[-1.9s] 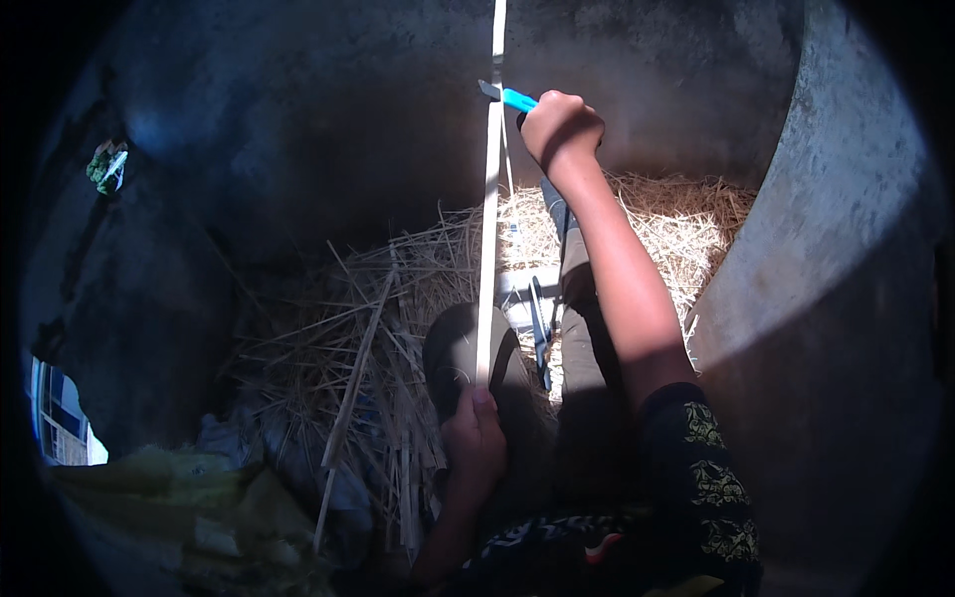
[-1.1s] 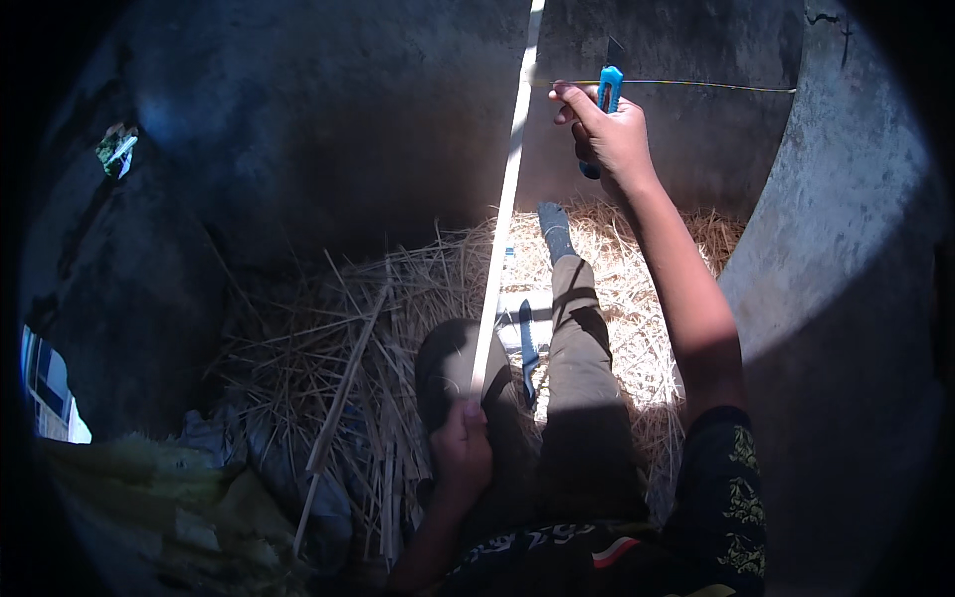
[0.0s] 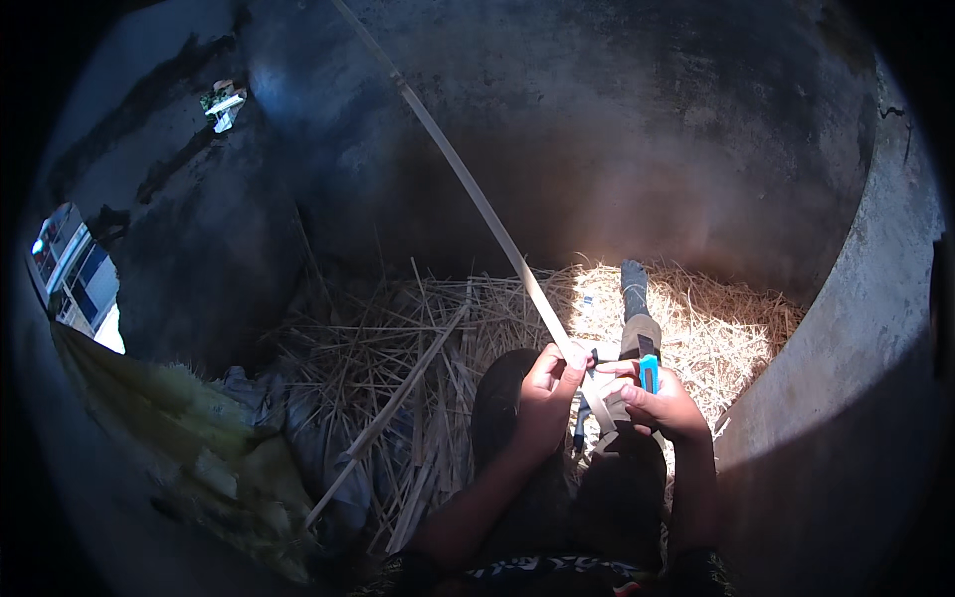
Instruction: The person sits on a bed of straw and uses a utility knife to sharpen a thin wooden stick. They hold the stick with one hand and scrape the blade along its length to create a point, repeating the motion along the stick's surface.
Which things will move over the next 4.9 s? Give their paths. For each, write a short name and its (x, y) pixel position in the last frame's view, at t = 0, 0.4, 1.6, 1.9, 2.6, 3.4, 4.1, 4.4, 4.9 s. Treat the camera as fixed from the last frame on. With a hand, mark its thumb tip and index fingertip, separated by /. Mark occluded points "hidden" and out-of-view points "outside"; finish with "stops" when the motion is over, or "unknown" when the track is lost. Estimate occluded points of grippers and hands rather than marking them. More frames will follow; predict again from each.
thin flat wooden stick: (500, 234) (499, 322) (625, 405) (614, 379) (608, 385) (640, 395) (651, 384) (603, 373) (591, 405)
blue utility knife: (649, 376) (717, 432) (624, 432) (618, 406) (690, 221) (713, 319) (730, 238) (682, 242) (771, 205)
left hand: (576, 362)/(580, 360) (602, 413)/(602, 410) (591, 449)/(588, 473) (578, 447)/(577, 473) (569, 452)/(571, 478) (596, 455)/(591, 477) (610, 475)/(595, 478) (573, 487)/(563, 462) (547, 497)/(539, 497)
right hand: (623, 386)/(610, 373) (671, 428)/(667, 424) (624, 415)/(634, 425) (631, 386)/(633, 395) (692, 228)/(696, 229) (709, 321)/(713, 316) (745, 228)/(747, 239) (698, 243)/(703, 248) (768, 219)/(768, 228)

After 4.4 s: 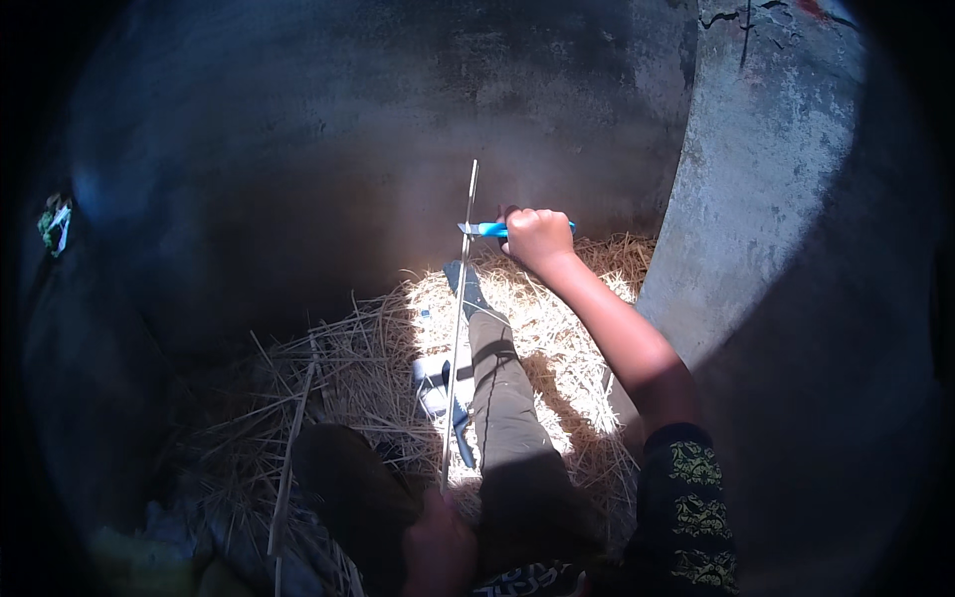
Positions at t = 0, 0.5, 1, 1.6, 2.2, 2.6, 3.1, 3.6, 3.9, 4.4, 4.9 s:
thin flat wooden stick: (451, 396) (456, 427) (465, 423) (486, 452) (409, 456) (436, 458) (479, 472) (492, 474) (498, 472) (512, 477) (519, 476)
blue utility knife: (498, 230) (594, 158) (521, 296) (600, 199) (590, 458) (547, 442) (495, 494) (509, 464) (585, 369) (526, 484) (614, 319)
left hand: (470, 514)/(449, 494) (453, 529)/(447, 531) (448, 515)/(456, 530) (462, 541)/(469, 551) (412, 536)/(425, 550) (437, 525)/(448, 537) (471, 523)/(480, 534) (489, 547)/(482, 542) (482, 537)/(484, 540) (491, 535)/(491, 546) (487, 544)/(484, 555)
right hand: (516, 225)/(523, 228) (593, 173)/(597, 182) (524, 276)/(533, 286) (596, 208)/(603, 222) (571, 460)/(580, 472) (539, 454)/(539, 465) (497, 505)/(508, 497) (511, 470)/(526, 463) (579, 384)/(586, 392) (526, 498)/(545, 489) (607, 344)/(609, 349)

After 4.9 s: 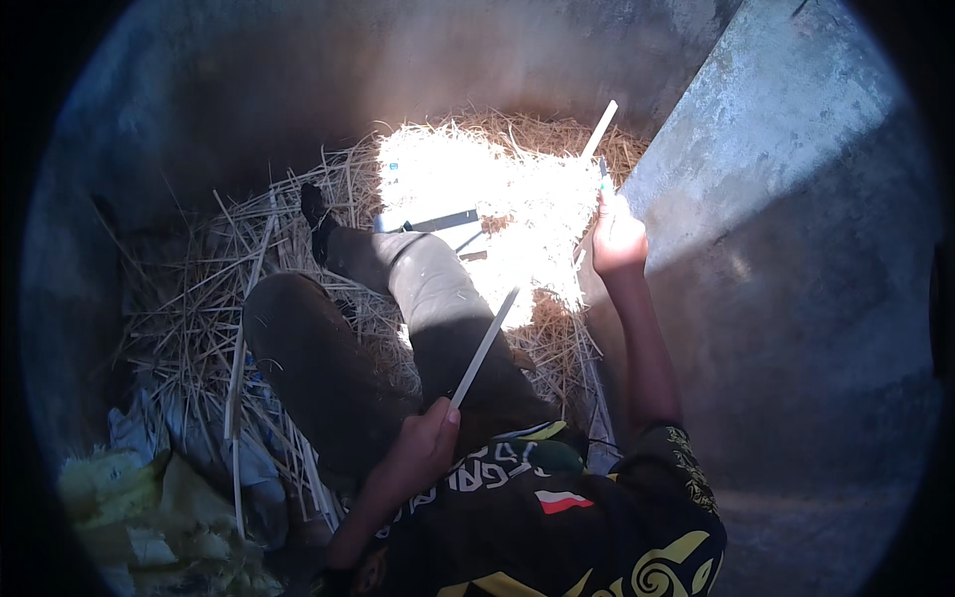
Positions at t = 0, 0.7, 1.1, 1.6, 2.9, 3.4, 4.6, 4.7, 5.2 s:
thin flat wooden stick: (491, 334) (465, 339) (476, 330) (485, 340) (465, 338) (473, 338) (448, 328) (443, 332) (422, 340)
blue utility knife: (607, 187) (493, 319) (541, 226) (548, 197) (563, 151) (588, 205) (543, 271) (531, 285) (465, 330)
left hand: (454, 411)/(448, 425) (448, 399)/(445, 416) (450, 399)/(444, 416) (458, 411)/(449, 419) (446, 407)/(444, 416) (447, 405)/(448, 423) (444, 393)/(439, 373) (445, 391)/(438, 369) (454, 395)/(448, 383)
right hand: (597, 209)/(595, 216) (494, 331)/(511, 323) (537, 232)/(542, 232) (554, 195)/(553, 189) (572, 160)/(570, 165) (599, 184)/(577, 204) (576, 226)/(546, 237) (567, 236)/(535, 247) (491, 290)/(456, 322)

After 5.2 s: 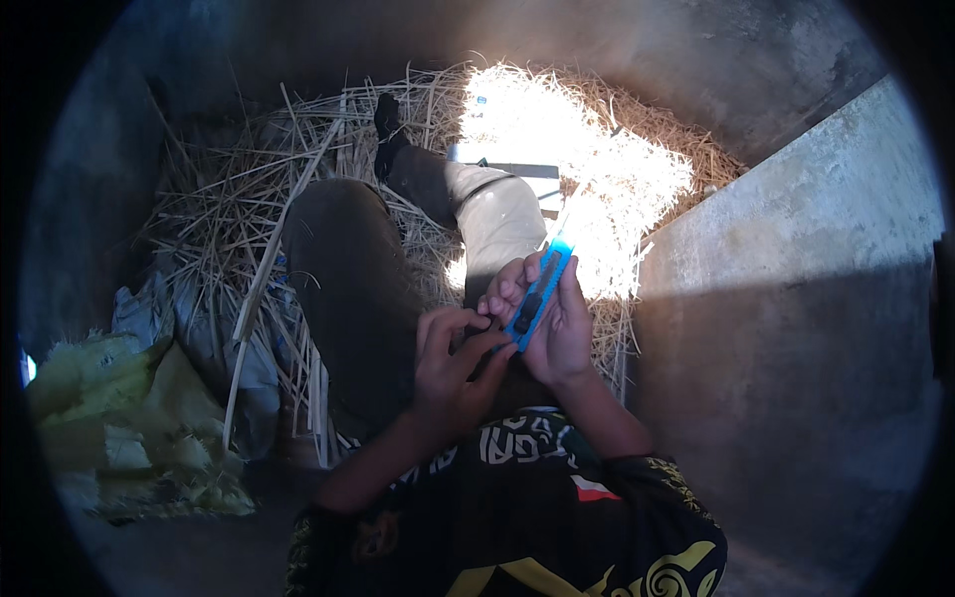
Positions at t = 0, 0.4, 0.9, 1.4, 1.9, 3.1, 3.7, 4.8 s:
blue utility knife: (540, 290) (535, 289) (528, 289) (564, 290) (575, 290) (465, 311) (478, 303) (488, 318)
left hand: (504, 354)/(503, 340) (500, 352)/(501, 340) (490, 344)/(484, 332) (489, 356)/(483, 343) (403, 325)/(413, 319) (436, 322)/(437, 320) (435, 315)/(443, 321) (444, 320)/(441, 327)

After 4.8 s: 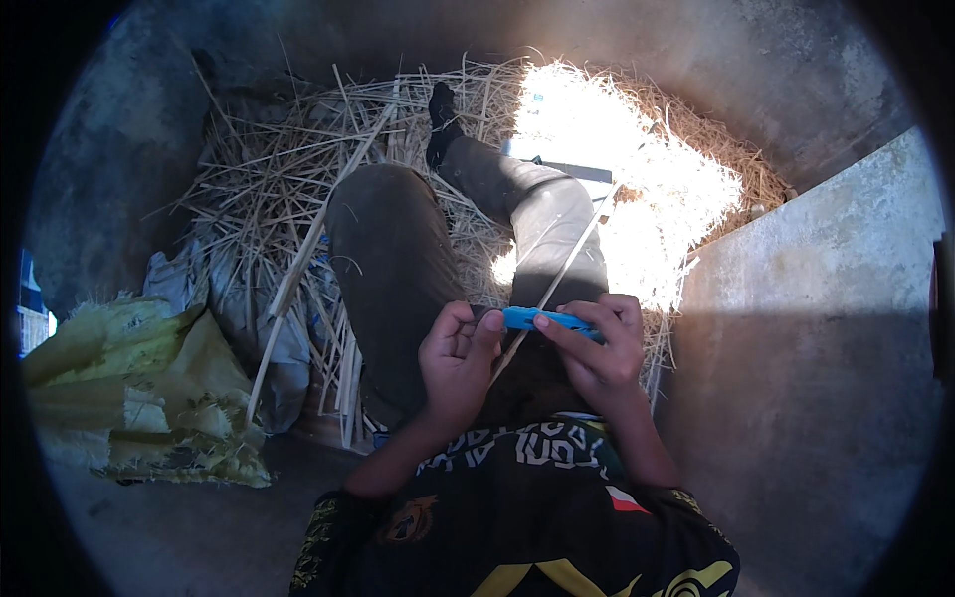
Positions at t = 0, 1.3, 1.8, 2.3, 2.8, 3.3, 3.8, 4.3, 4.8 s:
thin flat wooden stick: (546, 296) (538, 299) (558, 294) (563, 286) (602, 310) (576, 288) (563, 260) (568, 275) (589, 290)
blue utility knife: (537, 319) (687, 287) (561, 323) (606, 266) (750, 161) (642, 256) (621, 265) (600, 277) (673, 194)
left hand: (494, 317)/(489, 323) (530, 327)/(520, 301) (528, 328)/(538, 335) (529, 342)/(527, 371) (550, 375)/(543, 386) (535, 344)/(539, 369) (527, 331)/(525, 357) (539, 351)/(533, 374) (552, 367)/(544, 382)
right hand: (564, 339)/(542, 320) (680, 293)/(698, 269) (556, 336)/(570, 335) (596, 279)/(618, 282) (751, 170)/(743, 185) (640, 265)/(652, 271) (620, 279)/(630, 285) (595, 287)/(618, 279) (676, 202)/(687, 210)

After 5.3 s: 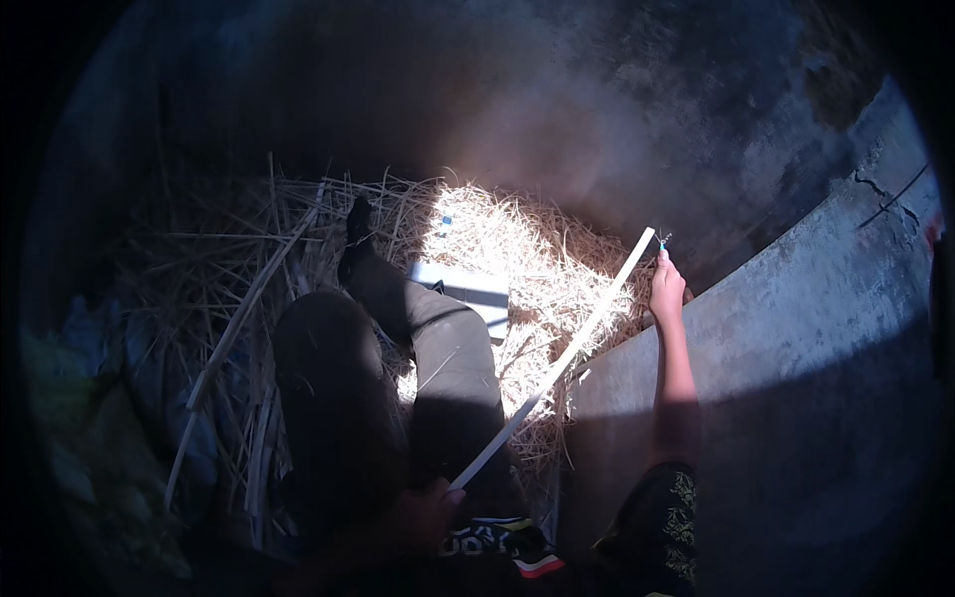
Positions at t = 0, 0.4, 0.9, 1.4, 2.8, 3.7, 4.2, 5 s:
thin flat wooden stick: (522, 412) (295, 123) hidden (345, 230) (470, 257) (461, 294) (443, 272) (473, 294)
blue utility knife: (664, 254) (578, 314) (431, 267) (453, 258) (586, 285) (478, 285) (476, 246) (592, 197)
left hand: (460, 495)/(446, 504) (227, 264)/(224, 276) (135, 111)/(170, 94) (345, 228)/(363, 228) (426, 277)/(417, 256) (430, 351)/(418, 377) (418, 331)/(415, 352) (435, 357)/(431, 382)
right hand: (663, 251)/(656, 267) (580, 321)/(571, 341) (433, 253)/(407, 279) (457, 226)/(445, 211) (581, 253)/(566, 262) (454, 271)/(465, 274) (466, 238)/(477, 239) (579, 188)/(579, 197)

